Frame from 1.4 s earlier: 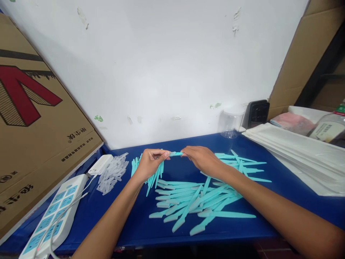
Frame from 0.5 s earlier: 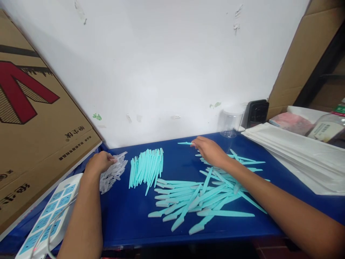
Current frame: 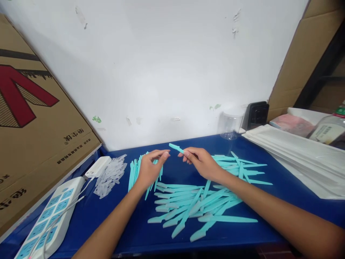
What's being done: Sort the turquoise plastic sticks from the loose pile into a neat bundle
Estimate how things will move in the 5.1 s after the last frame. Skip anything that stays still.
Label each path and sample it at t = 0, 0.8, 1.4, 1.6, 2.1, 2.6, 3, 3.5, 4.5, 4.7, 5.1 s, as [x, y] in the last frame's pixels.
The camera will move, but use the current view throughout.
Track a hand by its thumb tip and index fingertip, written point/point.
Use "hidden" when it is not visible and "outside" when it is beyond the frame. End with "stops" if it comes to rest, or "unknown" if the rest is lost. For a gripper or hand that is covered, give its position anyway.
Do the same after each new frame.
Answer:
turquoise plastic stick: [181, 150] [177, 164] [148, 160] [135, 165] [130, 176] hidden hidden hidden hidden hidden hidden
small bunch of turquoise plastic sticks: [177, 187] [177, 187] [177, 187] [177, 187] [177, 187] [177, 187] [179, 188] [179, 168] [179, 166] [178, 164] [175, 160]
left hand: [166, 153]/[169, 154] [175, 158]/[177, 160] [151, 150]/[150, 150] [141, 157]/[136, 160] [137, 164]/[130, 170] [136, 161]/[130, 169] [137, 155]/[130, 156] [165, 158]/[169, 158] [174, 162]/[176, 164] [172, 160]/[174, 163] [167, 156]/[168, 160]
right hand: [185, 152]/[182, 160] [178, 164]/[182, 173] [180, 163]/[177, 165] [182, 160]/[180, 164] [184, 159]/[182, 163] [180, 187]/[182, 181] [182, 190]/[190, 188] [185, 173]/[190, 173] [181, 163]/[176, 176] [182, 162]/[177, 173] [180, 161]/[178, 171]

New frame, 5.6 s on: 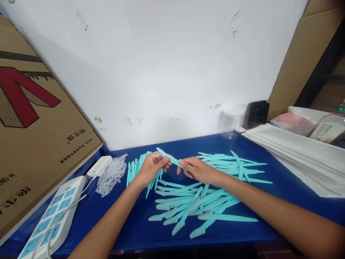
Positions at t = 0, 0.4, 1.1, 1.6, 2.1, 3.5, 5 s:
left hand: [170, 158]/[171, 163] [162, 152]/[163, 156] [163, 153]/[162, 154] [166, 157]/[166, 157] [161, 152]/[164, 149] [161, 152]/[162, 150] [161, 151]/[153, 165]
right hand: [179, 160]/[179, 174] [180, 159]/[178, 168] [180, 156]/[186, 166] [180, 158]/[184, 171] [180, 158]/[185, 170] [179, 158]/[186, 170] [178, 167]/[186, 179]

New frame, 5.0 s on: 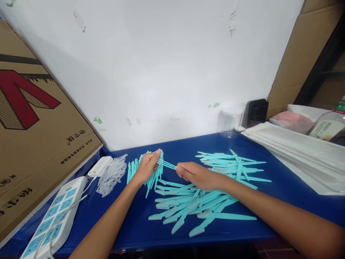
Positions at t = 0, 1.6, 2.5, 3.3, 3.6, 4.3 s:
small bunch of turquoise plastic sticks: [170, 165] [180, 153] [171, 159] [130, 167] [126, 176] [127, 177]
left hand: [160, 151]/[152, 165] [114, 159]/[104, 163] [169, 155]/[173, 155] [131, 163]/[126, 166] [132, 167]/[123, 170] [136, 168]/[126, 170]
right hand: [176, 167]/[184, 178] [185, 156]/[190, 164] [176, 160]/[181, 174] [181, 152]/[180, 163] [181, 153]/[180, 163] [181, 157]/[184, 166]

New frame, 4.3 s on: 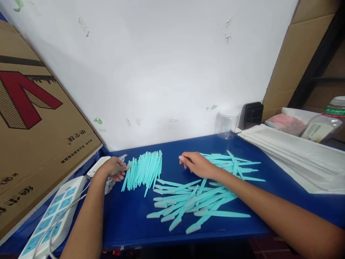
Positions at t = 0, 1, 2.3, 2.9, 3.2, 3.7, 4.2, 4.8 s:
small bunch of turquoise plastic sticks: [175, 189] [176, 184] [177, 185] [178, 164] [177, 163] [175, 162] stops
left hand: [135, 168]/[125, 169] [136, 156]/[131, 161] [167, 165]/[164, 164] [162, 159]/[164, 162] [162, 159]/[165, 159] [163, 160]/[162, 164] [163, 160]/[162, 159] [164, 161]/[163, 155]
right hand: [179, 157]/[182, 165] [184, 187]/[187, 184] [188, 187]/[192, 185] [184, 168]/[188, 169] [184, 169]/[189, 170] [184, 167]/[187, 168] [182, 167]/[188, 172] [181, 169]/[186, 175]

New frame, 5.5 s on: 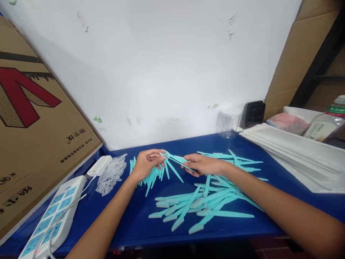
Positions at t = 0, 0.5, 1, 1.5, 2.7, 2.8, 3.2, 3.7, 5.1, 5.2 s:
left hand: [165, 159]/[165, 154] [164, 156]/[165, 153] [162, 154]/[162, 152] [163, 154]/[163, 149] [162, 152]/[163, 151] [162, 152]/[163, 152] [163, 154]/[165, 152] [166, 155]/[168, 152] stops
right hand: [182, 164]/[185, 170] [182, 156]/[189, 161] [181, 158]/[187, 162] [179, 157]/[182, 165] [180, 152]/[179, 162] [181, 153]/[178, 165] [177, 158]/[179, 169] [177, 159]/[180, 170] [175, 170]/[176, 175] [176, 169]/[177, 174]

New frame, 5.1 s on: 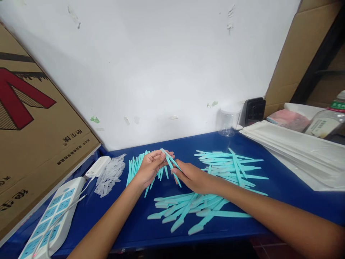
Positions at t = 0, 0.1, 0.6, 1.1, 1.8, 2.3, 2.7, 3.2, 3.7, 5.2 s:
small bunch of turquoise plastic sticks: [172, 164] [173, 162] [172, 161] [174, 160] [175, 160] [174, 167] [174, 166] [173, 166] [172, 163] [177, 154]
left hand: [166, 154]/[169, 153] [165, 154]/[169, 151] [165, 150]/[170, 153] [166, 152]/[173, 149] [167, 152]/[173, 153] [167, 151]/[169, 148] [170, 152]/[173, 151] [169, 151]/[172, 149] [166, 150]/[171, 147] [118, 166]/[113, 169]
right hand: [173, 170]/[174, 175] [174, 169]/[176, 174] [176, 168]/[173, 167] [174, 165]/[176, 176] [176, 162]/[183, 178] [177, 169]/[182, 181] [178, 172]/[182, 179] [171, 173]/[173, 179] [171, 171]/[174, 175] [180, 159]/[188, 166]

